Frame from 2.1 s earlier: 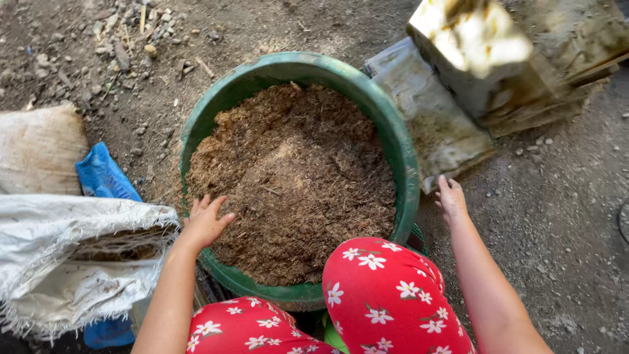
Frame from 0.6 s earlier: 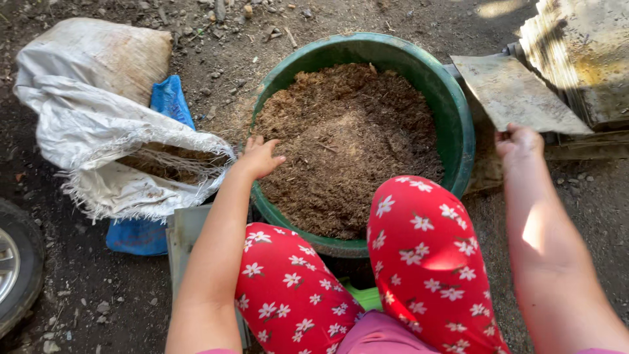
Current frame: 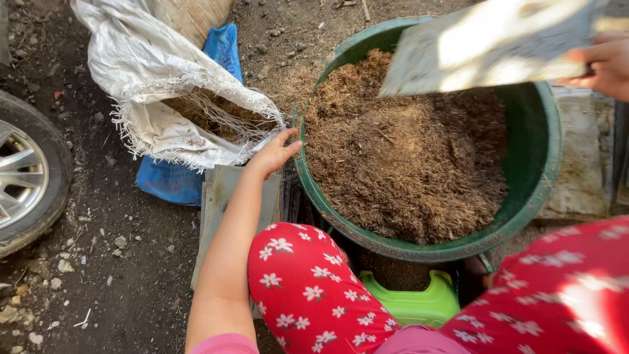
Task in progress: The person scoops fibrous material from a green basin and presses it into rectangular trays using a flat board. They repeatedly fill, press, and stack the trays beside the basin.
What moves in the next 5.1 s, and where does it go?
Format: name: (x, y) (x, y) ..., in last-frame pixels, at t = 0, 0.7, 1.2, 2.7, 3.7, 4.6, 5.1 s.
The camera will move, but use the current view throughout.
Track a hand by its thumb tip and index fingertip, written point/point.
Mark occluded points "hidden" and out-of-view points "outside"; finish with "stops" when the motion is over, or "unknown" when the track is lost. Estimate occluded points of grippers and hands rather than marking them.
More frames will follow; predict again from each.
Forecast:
gray rectangular tray sheet: (491, 47) (387, 145) (385, 148) (384, 174) (400, 173) (400, 172) (394, 175)
clump of brown fiber: hidden (468, 224) (422, 215) (421, 171) (423, 74) (380, 93) (382, 104)
left hand: (300, 146)/(295, 132) (332, 171)/(324, 164) (342, 185)/(337, 176) (344, 211)/(331, 200) (348, 211)/(339, 202) stops
right hand: (573, 53)/(567, 37) (450, 202)/(480, 193) (413, 246)/(432, 217) (403, 167)/(415, 155) (409, 76)/(420, 66) (377, 122)/(387, 85) (374, 121)/(383, 89)

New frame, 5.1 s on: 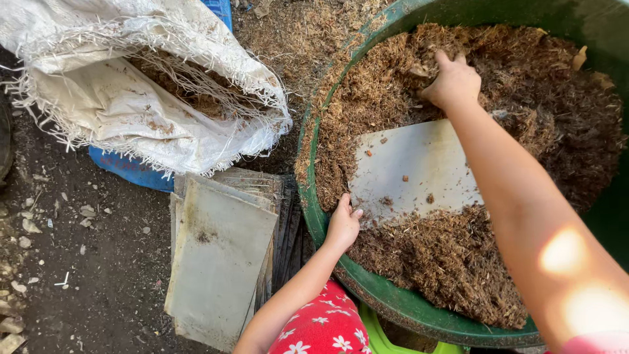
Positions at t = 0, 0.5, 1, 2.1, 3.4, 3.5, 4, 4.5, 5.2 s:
gray rectangular tray sheet: (423, 172) (432, 169) (432, 162) (428, 177) (428, 161) (423, 158) (422, 156) (423, 154) (442, 156)
clump of brown fiber: (432, 74) (480, 99) (518, 259) (380, 88) (525, 118) (524, 177) (469, 233) (383, 173) (359, 139)
left hand: (360, 212)/(350, 196) (365, 207)/(352, 189) (367, 200)/(354, 182) (366, 212)/(353, 193) (366, 186)/(361, 174) (367, 182)/(362, 169) (357, 172)/(349, 163) (343, 181)/(346, 177) (357, 190)/(340, 177)
right hand: (415, 99)/(439, 50) (476, 134)/(484, 81) (515, 288)/(503, 245) (356, 124)/(383, 68) (498, 156)/(508, 117) (500, 205)/(499, 171) (454, 250)/(457, 212) (358, 202)/(355, 173) (346, 154)/(340, 128)

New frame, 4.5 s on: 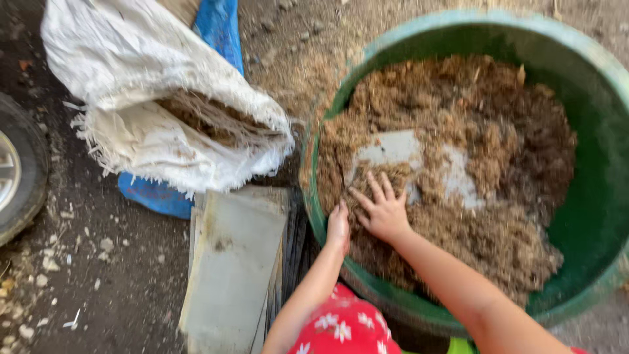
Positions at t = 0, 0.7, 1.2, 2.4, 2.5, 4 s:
gray rectangular tray sheet: (413, 172) (432, 175) (405, 175) (417, 175) (419, 174) (428, 169)
clump of brown fiber: (378, 189) (355, 161) (488, 145) (363, 179) (394, 157) (373, 163)
left hand: (343, 201)/(347, 199) (357, 211)/(342, 202) (355, 206)/(338, 199) (340, 221)/(327, 205) (339, 223)/(327, 207) (352, 224)/(342, 206)
right hand: (359, 218)/(353, 191) (344, 175)/(337, 152) (467, 142)/(481, 127) (356, 180)/(366, 152) (385, 162)/(395, 136) (372, 170)/(369, 140)

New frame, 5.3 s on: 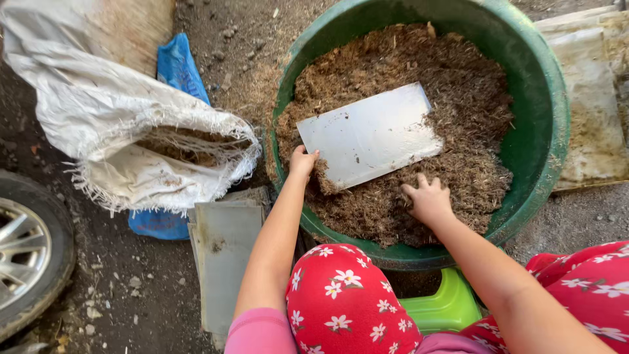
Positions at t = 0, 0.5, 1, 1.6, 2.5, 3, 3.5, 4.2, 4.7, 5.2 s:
gray rectangular tray sheet: (369, 136) (381, 55) (361, 136) (370, 133) (373, 140) (378, 143) (380, 148) (382, 143) (378, 151) (382, 134)
clump of brown fiber: (418, 197) (413, 197) (411, 196) (341, 175) (361, 169) (363, 151) (369, 102) (333, 148) (439, 119) (353, 176)
left hand: (318, 149)/(308, 145) (316, 60)/(317, 51) (299, 171)/(287, 157) (333, 201)/(321, 188) (332, 213)/(318, 195) (337, 211)/(322, 195) (335, 212)/(324, 201) (333, 207)/(321, 198) (337, 207)/(329, 200) (345, 194)/(340, 186)
right hand: (413, 214)/(404, 186) (403, 217)/(397, 188) (413, 210)/(398, 189) (331, 189)/(328, 178) (359, 180)/(348, 167) (361, 163)/(362, 154) (363, 111)/(364, 105) (332, 154)/(328, 143) (431, 126)/(438, 116) (354, 186)/(349, 177)

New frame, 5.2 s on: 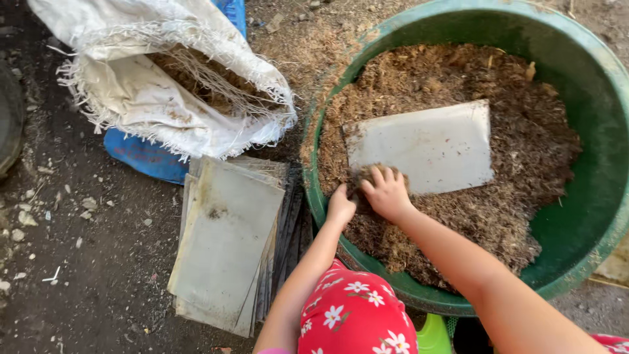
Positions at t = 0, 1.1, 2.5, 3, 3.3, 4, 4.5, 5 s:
gray rectangular tray sheet: (420, 149) (421, 147) (415, 149) (421, 110) (419, 88) (193, 254) (245, 257) (245, 257)
left hand: (357, 194)/(355, 183) (342, 179)/(344, 189) (343, 164)/(336, 166) (372, 82)/(365, 85) (352, 77)/(342, 55) (146, 255)/(157, 241) (159, 237)/(135, 239) (247, 117)/(226, 81)
right hand: (370, 190)/(369, 180) (363, 180)/(365, 168) (458, 176)/(466, 156) (534, 148)/(532, 132) (528, 152)/(528, 125) (521, 152)/(519, 125) outside (585, 276)/(595, 267)

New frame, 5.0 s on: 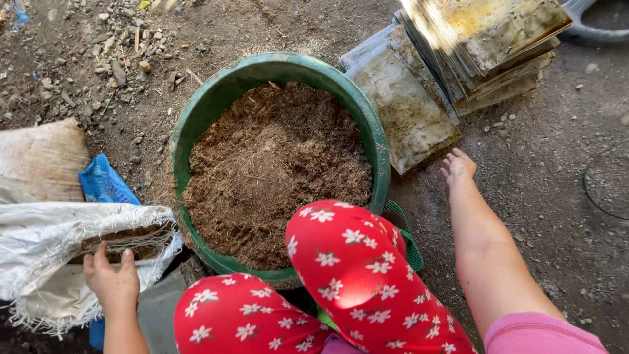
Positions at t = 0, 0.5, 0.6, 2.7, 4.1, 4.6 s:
stained rectangular tray sheet: (403, 110) (403, 110) (403, 110) hidden (266, 179) (272, 182)
clump of brown fiber: hidden hidden hidden hidden (364, 180) (272, 194)
left hand: (130, 254)/(104, 246) (166, 223)/(143, 211) (167, 222)/(145, 210) (228, 223)/(224, 217) (251, 223)/(245, 215) (262, 231)/(254, 225)
right hand: (449, 151)/(452, 140) (458, 133)/(458, 129) (457, 132)/(457, 129) unknown

